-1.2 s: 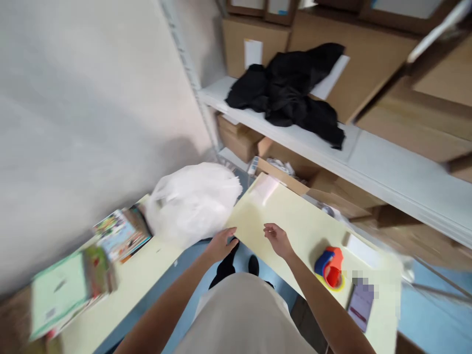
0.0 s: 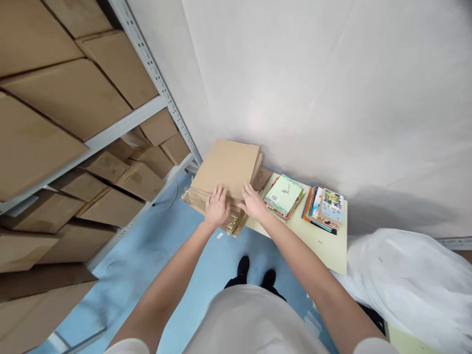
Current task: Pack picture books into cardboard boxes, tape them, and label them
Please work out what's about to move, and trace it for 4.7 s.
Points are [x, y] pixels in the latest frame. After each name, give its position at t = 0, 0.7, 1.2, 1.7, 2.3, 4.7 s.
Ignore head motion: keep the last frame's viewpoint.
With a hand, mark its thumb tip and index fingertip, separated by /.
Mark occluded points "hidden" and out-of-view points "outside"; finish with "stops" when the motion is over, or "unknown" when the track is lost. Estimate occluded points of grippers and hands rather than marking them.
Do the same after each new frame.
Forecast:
small brown cardboard box: [226, 169] [224, 171] [223, 170] [216, 178] [281, 232] outside
left hand: [228, 205]/[228, 191] [226, 206]/[224, 198] [224, 198]/[220, 193] [196, 191]/[189, 188] [255, 209]/[252, 194] outside
right hand: [240, 204]/[239, 188] [239, 200]/[241, 197] [241, 200]/[241, 200] [228, 220]/[232, 219] [313, 225]/[310, 226] outside

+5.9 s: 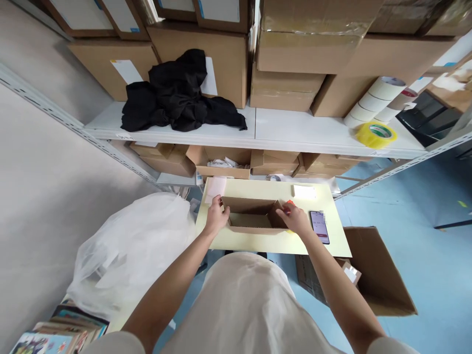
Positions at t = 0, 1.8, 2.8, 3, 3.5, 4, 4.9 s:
left hand: [228, 207]/[223, 195] [230, 227]/[230, 194] [226, 214]/[222, 205] [226, 213]/[219, 202] [227, 213]/[226, 200] [229, 214]/[229, 202] [254, 231]/[251, 209]
right hand: [278, 211]/[282, 212] [264, 218]/[264, 216] [261, 211]/[272, 194] [262, 213]/[266, 193] [266, 217]/[261, 216] [272, 214]/[276, 204] [268, 209]/[273, 199]

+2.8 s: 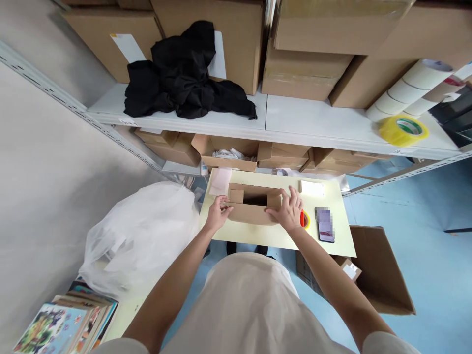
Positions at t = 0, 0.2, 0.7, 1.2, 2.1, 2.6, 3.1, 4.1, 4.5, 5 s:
blue and orange tape dispenser: [304, 217] [304, 217] [304, 217] [304, 217] [304, 217] [298, 206] [300, 188] [262, 198] [262, 200] [258, 205]
left hand: [231, 207]/[227, 198] [231, 207]/[224, 195] [232, 207]/[231, 194] [234, 208]/[234, 196] [259, 227]/[256, 204] [259, 229]/[257, 204] [256, 226]/[257, 205] [253, 190]/[255, 198] [251, 197]/[254, 200] [230, 198]/[229, 202]
right hand: [267, 207]/[280, 190] [268, 209]/[273, 188] [272, 214]/[267, 211] [278, 210]/[283, 200] [275, 205]/[280, 195] [285, 215]/[291, 218] [311, 197]/[310, 205] [276, 196]/[283, 205] [277, 196]/[283, 206] [274, 201]/[287, 209]

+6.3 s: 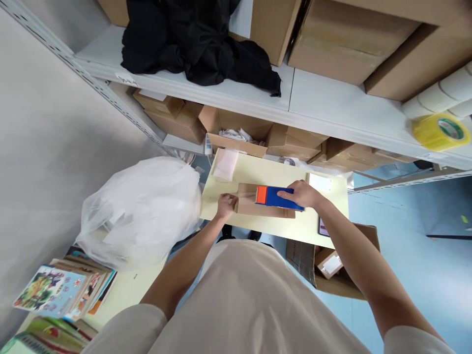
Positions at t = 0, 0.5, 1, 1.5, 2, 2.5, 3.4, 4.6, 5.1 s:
small brown cardboard box: [265, 203] [268, 202] [272, 200] [269, 197] [271, 195] [271, 195] [267, 196] [266, 196] [268, 199]
blue and orange tape dispenser: [279, 198] [281, 198] [310, 200] [314, 206] [314, 207] [326, 211] [335, 207] [314, 211] [314, 211]
left hand: [236, 198]/[237, 199] [254, 218]/[245, 182] [257, 218]/[254, 181] [252, 213]/[254, 178] [301, 220]/[299, 188] [298, 224]/[299, 196] [298, 212]/[304, 192] [245, 197]/[246, 189] [247, 178]/[249, 180]
right hand: [277, 194]/[296, 200] [276, 194]/[293, 202] [305, 197]/[318, 204] [312, 205]/[319, 211] [310, 207]/[315, 213] [320, 210]/[328, 216] [338, 210]/[338, 216] [282, 217]/[289, 198] [298, 189]/[297, 191]

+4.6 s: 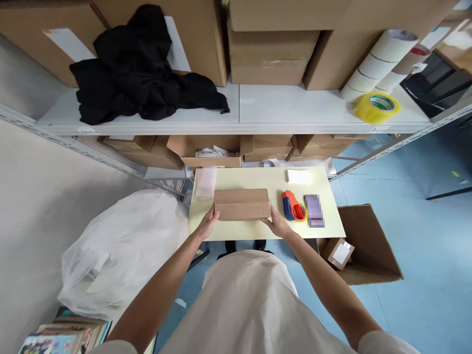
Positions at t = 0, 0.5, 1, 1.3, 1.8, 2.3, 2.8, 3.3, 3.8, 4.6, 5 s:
small brown cardboard box: [242, 205] [247, 207] [246, 204] [246, 203] [247, 205] [249, 206] [248, 205] [249, 205] [247, 207] [251, 206] [251, 204]
left hand: [218, 211]/[223, 202] [218, 193]/[225, 193] unknown
right hand: [262, 221]/[265, 200] [271, 190]/[273, 191] [267, 195]/[267, 193] [268, 230]/[274, 212] [273, 212]/[272, 212] [274, 201]/[276, 207] [278, 199]/[280, 205] [277, 199]/[277, 199] [269, 224]/[262, 208] [272, 225]/[259, 219] [271, 226]/[262, 212]

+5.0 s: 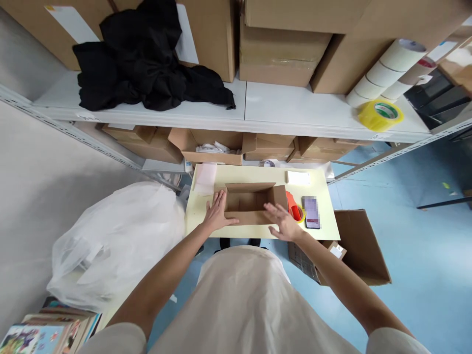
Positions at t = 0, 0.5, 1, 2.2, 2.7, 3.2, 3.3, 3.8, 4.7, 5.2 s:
pink packet in translucent wrap: [206, 178] [206, 178] [206, 178] [205, 176] [205, 178] [205, 180] [204, 178] [229, 177] [240, 198] [240, 198]
left hand: [236, 220]/[226, 193] [237, 223]/[227, 193] [237, 223]/[227, 194] [203, 180]/[199, 179] unknown
right hand: [269, 225]/[262, 211] [258, 186]/[263, 189] [256, 183]/[262, 188] [262, 218]/[276, 198] [260, 217]/[275, 196] stops

